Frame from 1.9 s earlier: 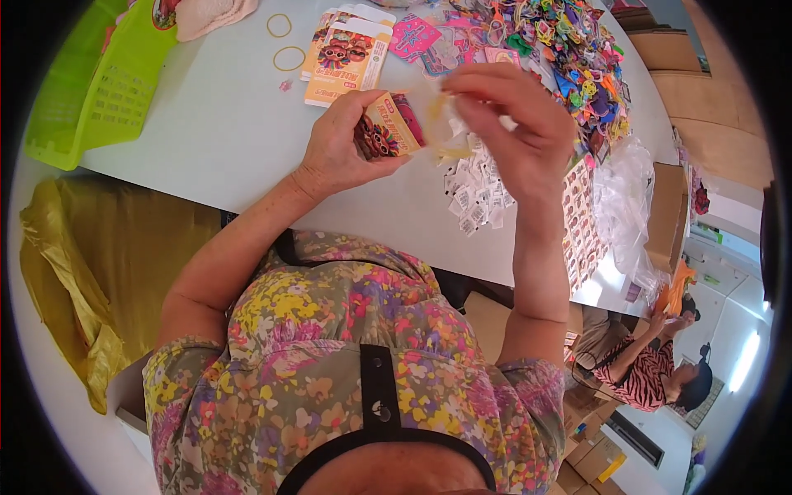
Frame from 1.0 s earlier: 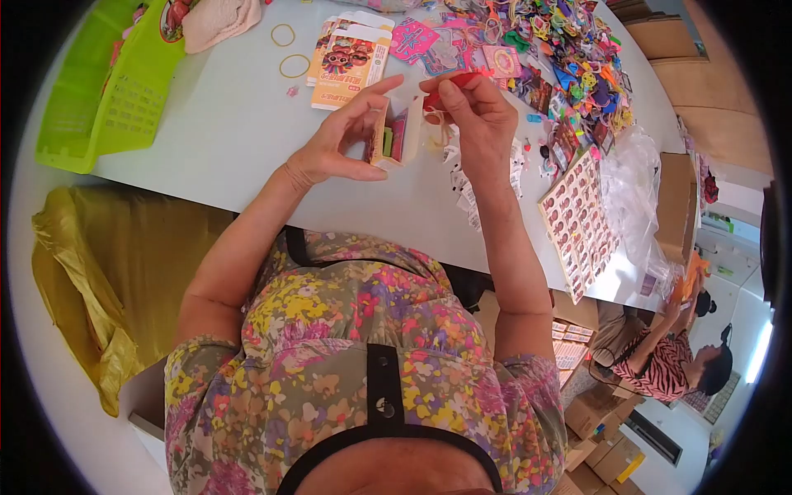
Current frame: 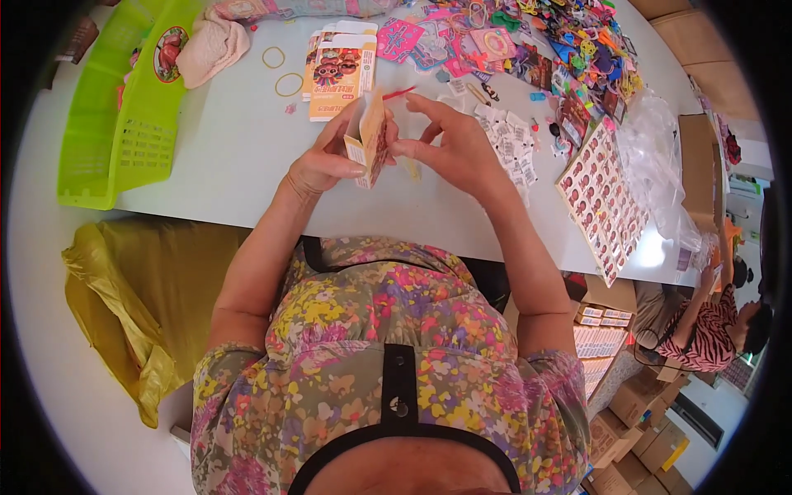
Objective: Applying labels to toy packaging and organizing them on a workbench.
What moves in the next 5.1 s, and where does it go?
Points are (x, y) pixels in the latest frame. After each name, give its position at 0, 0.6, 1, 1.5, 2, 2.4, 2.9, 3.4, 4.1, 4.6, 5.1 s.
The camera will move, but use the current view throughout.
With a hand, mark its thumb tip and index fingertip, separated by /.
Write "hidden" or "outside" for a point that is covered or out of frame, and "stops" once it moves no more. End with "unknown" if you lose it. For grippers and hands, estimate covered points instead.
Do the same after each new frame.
orange cartoon toy box: (368, 139) (374, 137) (402, 163) (400, 153) (395, 152) (399, 155) (412, 205) (409, 217) (410, 223) (418, 223) (190, 115)
red toy sword: (396, 94) (352, 126) (325, 147) stops
pale yellow plastic trinket: (412, 166) (428, 156) (418, 144) (417, 148) (413, 150) (409, 143) hidden hidden hidden hidden hidden
left hand: (355, 170)/(393, 112) (388, 165)/(364, 104) (411, 180)/(395, 129) (420, 181)/(389, 130) (420, 177)/(383, 127) (422, 181)/(389, 129) (401, 212)/(393, 169) (397, 202)/(398, 179) (396, 201)/(398, 192) (405, 234)/(412, 205) (194, 114)/(176, 103)
right hand: (406, 142)/(417, 98) (432, 155)/(432, 150) (430, 146)/(427, 139) (447, 155)/(447, 133) (441, 167)/(445, 150) (430, 167)/(436, 144) (423, 200)/(418, 180) (432, 197)/(435, 180) (439, 200)/(434, 193) (438, 219)/(436, 203) (430, 202)/(425, 171)

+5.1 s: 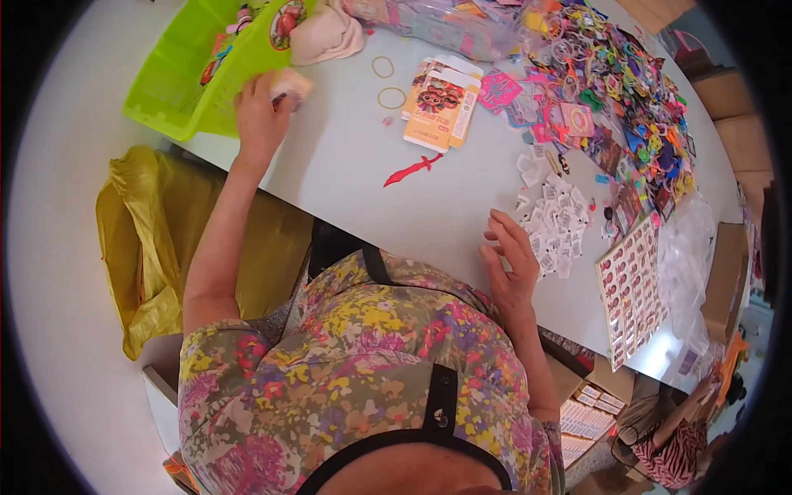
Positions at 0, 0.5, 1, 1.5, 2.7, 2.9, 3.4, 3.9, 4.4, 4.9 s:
orange cartoon toy box: (436, 106) (435, 98) (480, 197) (487, 233) (476, 262) (474, 263) (498, 232) (477, 200) stops
pink card packet: (577, 120) (577, 120) (577, 120) (577, 120) (577, 120) (577, 120) (577, 120) (569, 123) (586, 141) (536, 175)
left hand: (296, 89)/(283, 72) (431, 106)/(409, 78) (470, 234)/(487, 195) (487, 235)/(489, 212) (482, 222)/(481, 219) (476, 227)/(475, 226) (469, 247)/(482, 204) (471, 239)/(479, 171) (479, 228)/(479, 165) (486, 222)/(481, 165)
right hand: (488, 249)/(493, 220) (476, 239)/(477, 223) (511, 194)/(507, 177) (504, 226)/(505, 222) (507, 239)/(503, 234) (503, 242)/(500, 236) (526, 239)/(525, 227) (577, 138)/(573, 117) (593, 134)/(597, 113) (535, 174)/(554, 158)

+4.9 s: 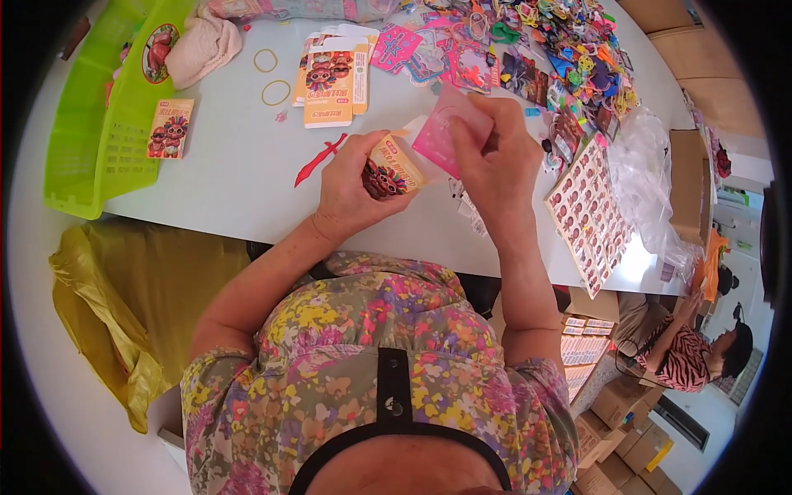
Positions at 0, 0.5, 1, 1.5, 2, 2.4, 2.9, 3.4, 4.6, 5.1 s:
orange cartoon toy box: (391, 168) (392, 175) (377, 166) (385, 170) (388, 173) (387, 169) (390, 170) (389, 165) (355, 147) (417, 137)
pink card packet: (450, 131) (437, 147) (413, 113) (393, 166) (400, 169) (399, 163) (404, 162) (402, 160) hidden hidden
dark foil packet: (525, 80) (525, 80) (525, 80) (525, 80) (517, 76) (557, 64) (541, 67) (526, 70) hidden hidden
left hand: (412, 190)/(390, 133) (412, 197)/(390, 136) (404, 191)/(372, 132) (406, 198)/(378, 133) (398, 202)/(385, 136) (400, 201)/(382, 135) (403, 198)/(385, 132) (402, 195)/(389, 130) (394, 166)/(373, 114) (439, 157)/(440, 120)
right hand: (451, 128)/(469, 105) (454, 115)/(461, 110) (402, 83)/(417, 80) (447, 156)/(438, 136) (528, 91)/(524, 80) (563, 81)/(558, 69) (523, 70)/(526, 70) (535, 91)/(524, 75) (377, 151)/(382, 138) (422, 119)/(450, 96)

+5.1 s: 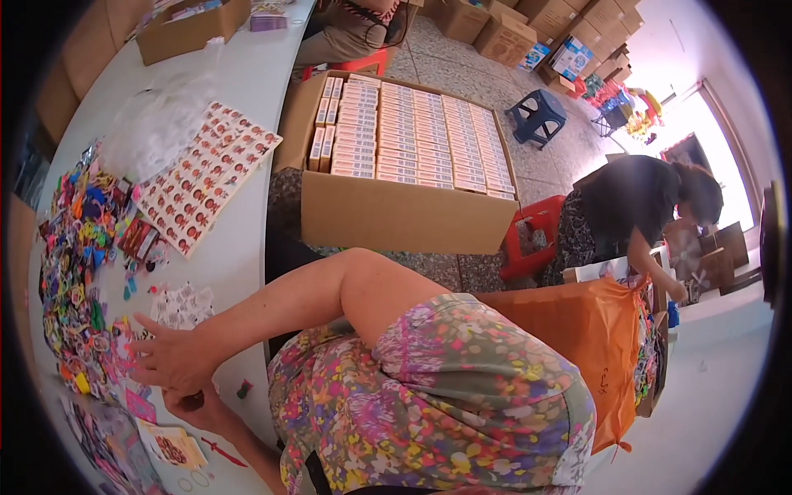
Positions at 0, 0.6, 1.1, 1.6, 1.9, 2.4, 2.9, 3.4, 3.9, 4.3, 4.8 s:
orange cartoon toy box: (189, 400) (194, 441) (216, 402) (212, 401) (219, 378) (248, 379) (256, 411) (233, 401) (233, 407) stops
dark foil packet: hidden (173, 444) (190, 401) (184, 409) (185, 395) (219, 400) (225, 435) (197, 413) (201, 418) (201, 415) (200, 411)
small green toy: (244, 389) (259, 390) (201, 374) hidden hidden hidden hidden hidden hidden hidden hidden
left hand: (195, 377)/(171, 385) (205, 422)/(181, 451) (229, 392)/(192, 412) (227, 381)/(190, 407) (229, 383)/(200, 395) (261, 386)/(219, 395) (260, 416)/(240, 422) (256, 396)/(216, 412) (254, 397)/(209, 414) stops
right hand: (175, 405)/(151, 390) (249, 380)/(238, 377) (203, 376)/(196, 376) (216, 393)/(188, 392) (217, 375)/(184, 370) (244, 370)/(216, 370) (241, 393)/(227, 397) (229, 383)/(217, 381) (186, 300)/(176, 295) (193, 302)/(187, 297) (175, 211)/(175, 209)

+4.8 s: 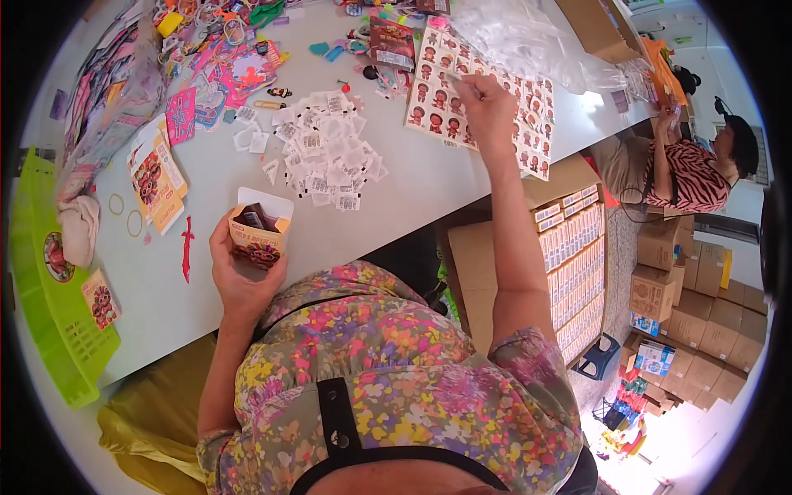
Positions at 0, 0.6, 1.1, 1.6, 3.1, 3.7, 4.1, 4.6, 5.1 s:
orange cartoon toy box: (259, 235) (259, 234) (259, 232) (257, 234) (252, 219) (267, 212) (265, 216) (266, 213) (276, 212)
dark foil packet: (255, 218) (255, 215) (255, 212) (253, 212) (247, 195) (263, 180) (246, 191) (246, 194) (277, 181)
small cartoon sticker: hidden (438, 74) (425, 68) (424, 70) (422, 58) hidden hidden hidden hidden
left hand: (282, 255)/(234, 210) (282, 253)/(235, 208) (281, 250)/(235, 206) (281, 250)/(235, 205) (279, 236)/(230, 192) (285, 222)/(241, 187) (292, 223)/(238, 190) (296, 225)/(242, 188) (298, 223)/(248, 187)
right hand: (454, 86)/(454, 84) (456, 75)/(454, 74) (435, 76)/(434, 74) (430, 80)/(430, 73) (426, 63)/(423, 67) (286, 189)/(267, 190) (266, 190)/(239, 187) (262, 196)/(229, 193) (285, 218)/(265, 199)

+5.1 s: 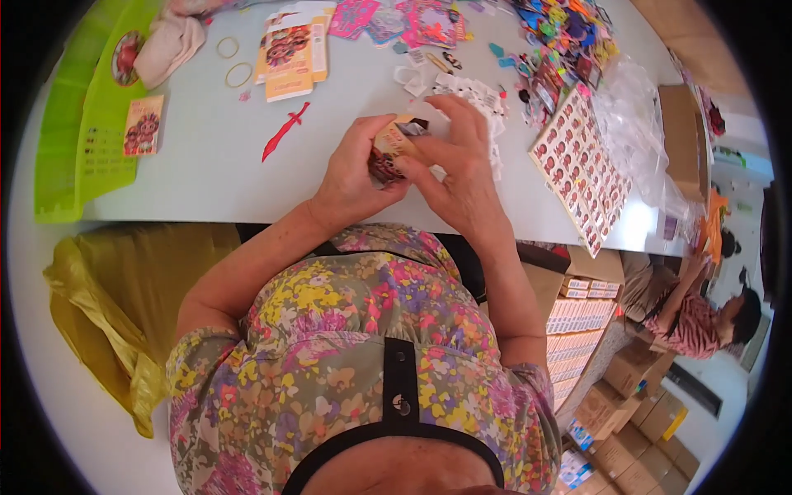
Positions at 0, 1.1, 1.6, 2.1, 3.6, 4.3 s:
orange cartoon toy box: (396, 151) (407, 202) (405, 209) (405, 211) (167, 133) (138, 124)
dark foil packet: (415, 126) (399, 162) hidden hidden hidden hidden
left hand: (405, 173)/(389, 114) (385, 209)/(375, 157) (391, 180)/(387, 170) (388, 188)/(388, 176) (169, 124)/(140, 115) (137, 116)/(120, 103)
right hand: (411, 160)/(409, 133) (425, 187)/(433, 164) (428, 185)/(422, 178) (428, 190)/(421, 182) (388, 197)/(394, 187) (419, 195)/(426, 182)

